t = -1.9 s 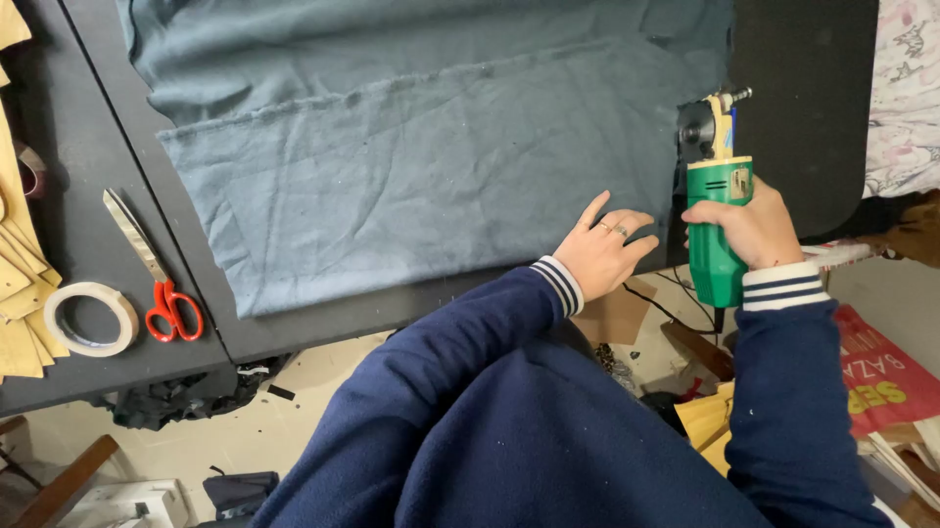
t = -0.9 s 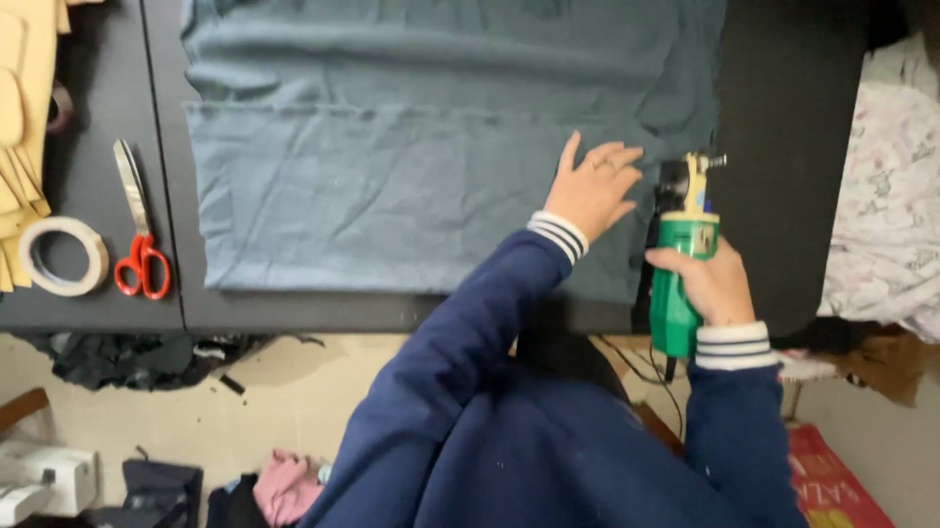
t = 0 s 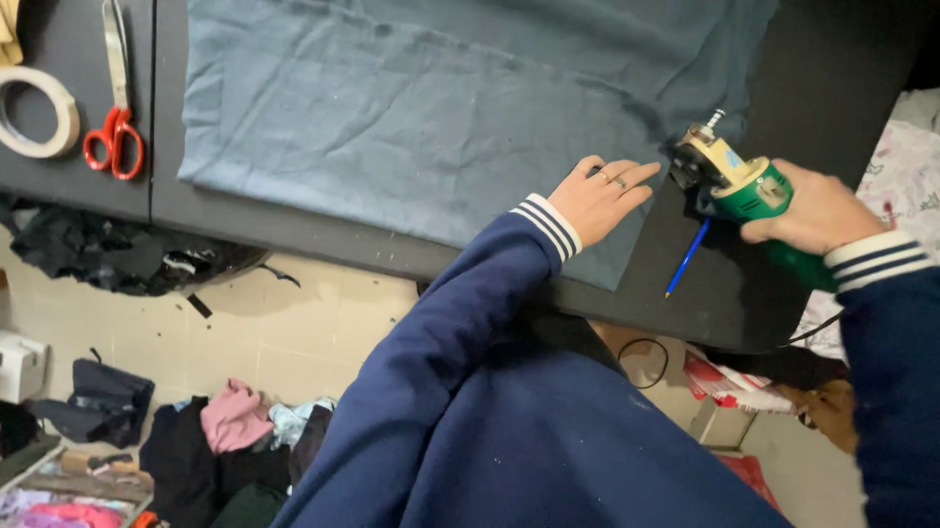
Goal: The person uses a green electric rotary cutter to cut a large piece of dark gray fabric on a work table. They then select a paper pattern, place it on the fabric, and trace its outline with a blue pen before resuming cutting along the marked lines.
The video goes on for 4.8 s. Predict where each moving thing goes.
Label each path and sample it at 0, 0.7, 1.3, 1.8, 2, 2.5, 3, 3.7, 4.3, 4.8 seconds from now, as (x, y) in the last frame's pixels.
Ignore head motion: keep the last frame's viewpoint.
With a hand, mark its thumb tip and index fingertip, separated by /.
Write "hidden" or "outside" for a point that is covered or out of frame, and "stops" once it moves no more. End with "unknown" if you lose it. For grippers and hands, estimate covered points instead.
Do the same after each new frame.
green electric rotary cutter: (749, 191) (728, 151) (675, 124) (642, 119) (649, 117) (760, 180) (821, 233) (730, 246) stops
left hand: (623, 203)/(643, 188) (616, 196)/(639, 184) (620, 197)/(641, 181) (624, 198)/(646, 185) (588, 185)/(588, 183) (555, 134)/(547, 78) (714, 374)/(755, 242) (690, 369)/(661, 281) stops
right hand: (746, 233)/(755, 184) (740, 193)/(730, 144) (689, 166)/(677, 114) (654, 161)/(648, 104) (657, 160)/(651, 104) (779, 221)/(783, 175) (756, 265)/(796, 195) outside/(920, 164) outside/(897, 162) outside/(897, 166)

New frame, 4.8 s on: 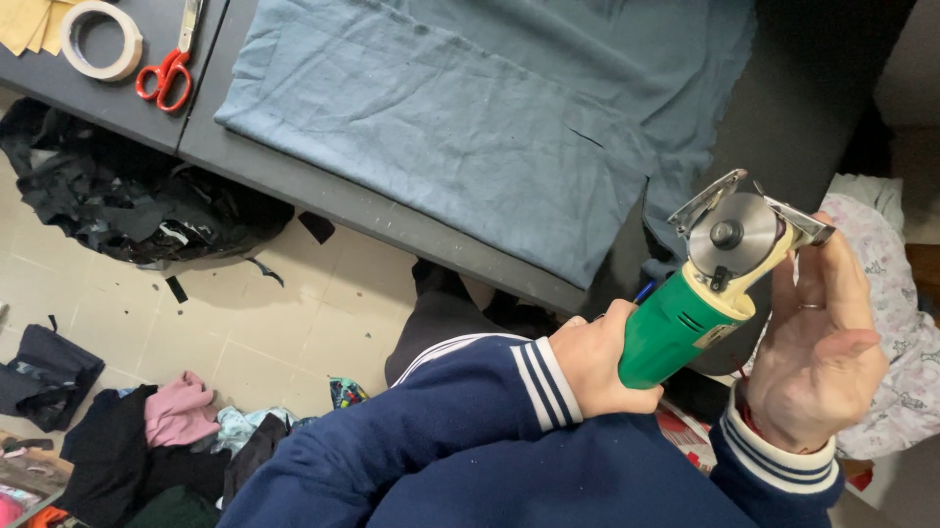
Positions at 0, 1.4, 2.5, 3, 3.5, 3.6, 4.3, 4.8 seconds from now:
green electric rotary cutter: (699, 298) (662, 351) (639, 314) (630, 310) (614, 302) (611, 302) (577, 281) (539, 263)
left hand: (656, 395)/(640, 323) (502, 297)/(514, 282) (515, 305)/(532, 287) (504, 296)/(518, 282) (496, 297)/(506, 281) (484, 292)/(495, 276) (445, 279)/(454, 260) (444, 279)/(453, 260)
right hand: (874, 331)/(823, 239) (657, 385)/(660, 342) (641, 344)/(632, 296) (633, 341)/(627, 296) (618, 334)/(607, 288) (616, 333)/(606, 287) (581, 310)/(573, 265) (541, 291)/(534, 249)

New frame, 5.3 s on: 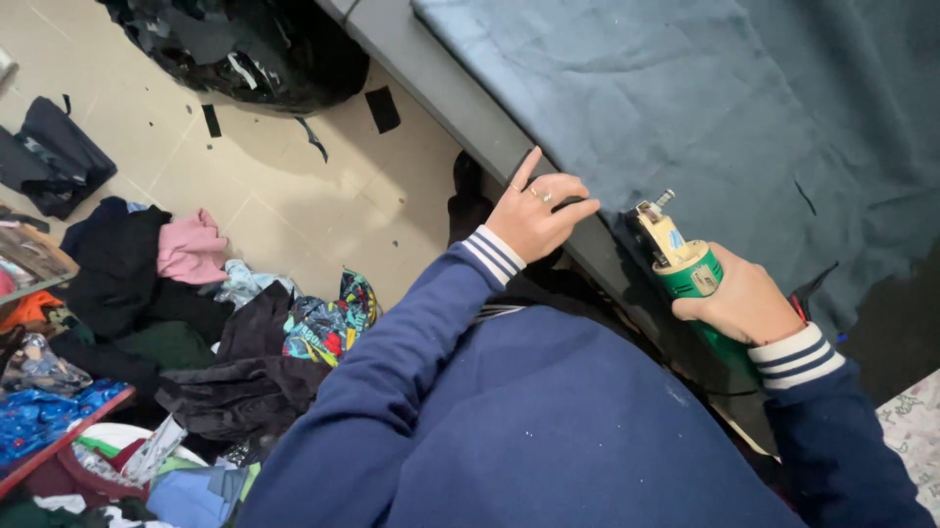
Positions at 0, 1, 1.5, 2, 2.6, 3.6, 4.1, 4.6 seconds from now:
green electric rotary cutter: (687, 273) (646, 226) (632, 198) (611, 155) (571, 107) (439, 183) (474, 147) (524, 96)
narrow gray fabric strip: hidden hidden hidden hidden hidden (509, 206) (451, 121) (453, 110)
left hand: (565, 211)/(592, 203) (533, 179)/(557, 167) (513, 148)/(530, 132) (507, 141)/(527, 125) (496, 144)/(519, 128) (416, 88)/(425, 88) (417, 87)/(425, 89) (420, 81)/(427, 83)
right hand: (677, 306)/(684, 256) (634, 261)/(644, 209) (623, 231)/(635, 182) (597, 191)/(609, 141) (556, 141)/(572, 101) (410, 162)/(445, 161) (455, 123)/(471, 134) (507, 68)/(517, 86)

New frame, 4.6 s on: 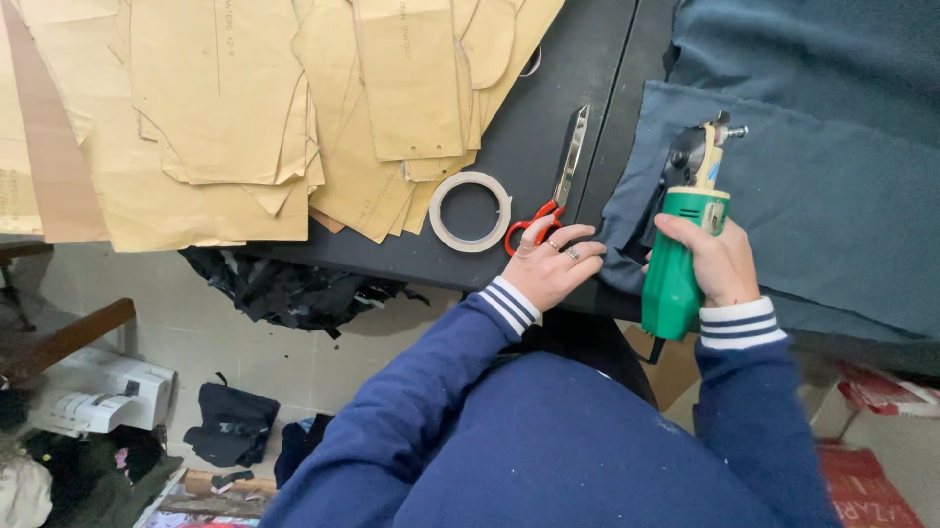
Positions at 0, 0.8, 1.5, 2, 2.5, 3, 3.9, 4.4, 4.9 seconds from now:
green electric rotary cutter: (687, 227) (716, 148) (755, 235) (862, 226) outside outside outside outside outside
narrow gray fabric strip: (620, 264) (611, 255) (345, 284) hidden hidden hidden hidden hidden hidden
left hand: (586, 263)/(593, 261) (577, 267)/(591, 265) (275, 310)/(272, 312) (680, 371)/(707, 338) (849, 393)/(827, 391) outside outside outside (939, 293)/outside
right hand: (663, 218)/(667, 220) (692, 144)/(697, 138) (733, 215)/(725, 212) (889, 217)/(819, 192) outside outside outside outside outside

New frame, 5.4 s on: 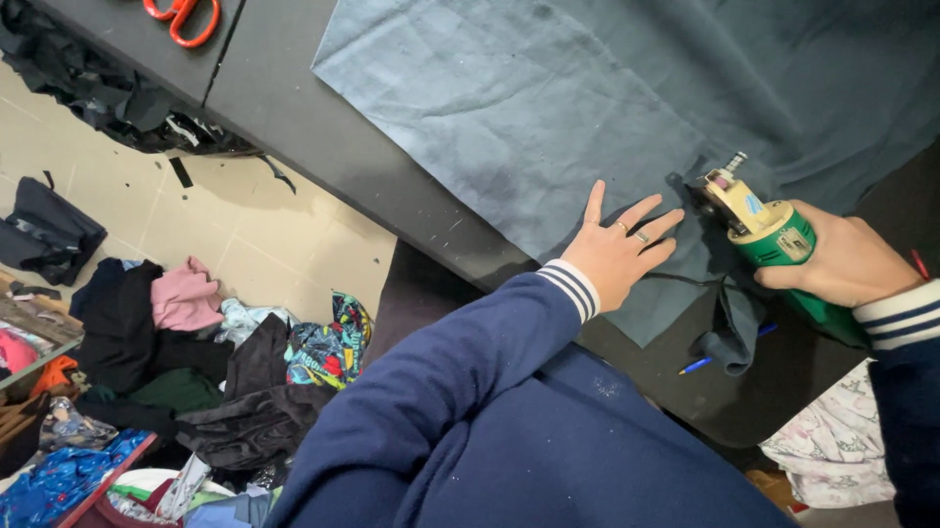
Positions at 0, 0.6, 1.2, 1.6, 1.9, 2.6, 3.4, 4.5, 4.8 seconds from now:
green electric rotary cutter: (771, 235) (743, 210) (728, 164) (774, 103) (769, 83) (698, 54) (648, 17) outside outside
left hand: (626, 271)/(667, 242) (624, 269)/(662, 242) (623, 270)/(662, 238) (640, 191)/(642, 146) (634, 165)/(649, 126) (626, 156)/(643, 120) (516, 20)/outside (496, 23)/outside (466, 9)/outside
right hand: (762, 278)/(770, 222) (718, 246)/(737, 198) (704, 194)/(723, 158) (783, 150)/(774, 88) (782, 135)/(770, 75) (707, 104)/(698, 42) (649, 68)/(641, 8) outside outside

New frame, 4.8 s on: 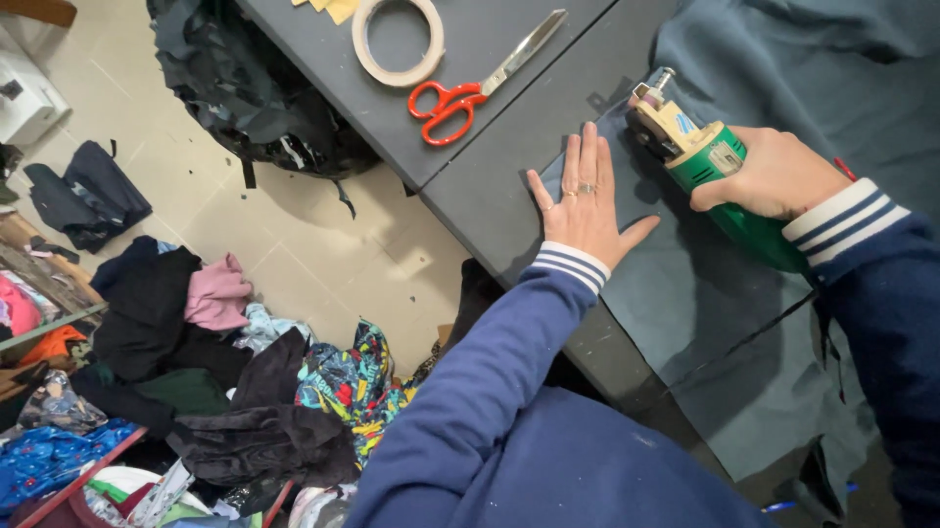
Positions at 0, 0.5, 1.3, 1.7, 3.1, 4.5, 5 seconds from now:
green electric rotary cutter: (707, 160) (738, 185) outside outside (823, 468) hidden hidden
long gray fabric offcut: hidden hidden outside outside (722, 347) (109, 57) (196, 37)
left hand: (655, 220)/(596, 135) (637, 229)/(608, 148) (871, 339)/(872, 312) (906, 324)/(902, 274) (717, 381)/(716, 336) (103, 56)/(53, 49) (474, 197)/(458, 162)
right hand: (698, 203)/(707, 157) (700, 215)/(739, 150) outside outside (803, 474)/(819, 441) unknown

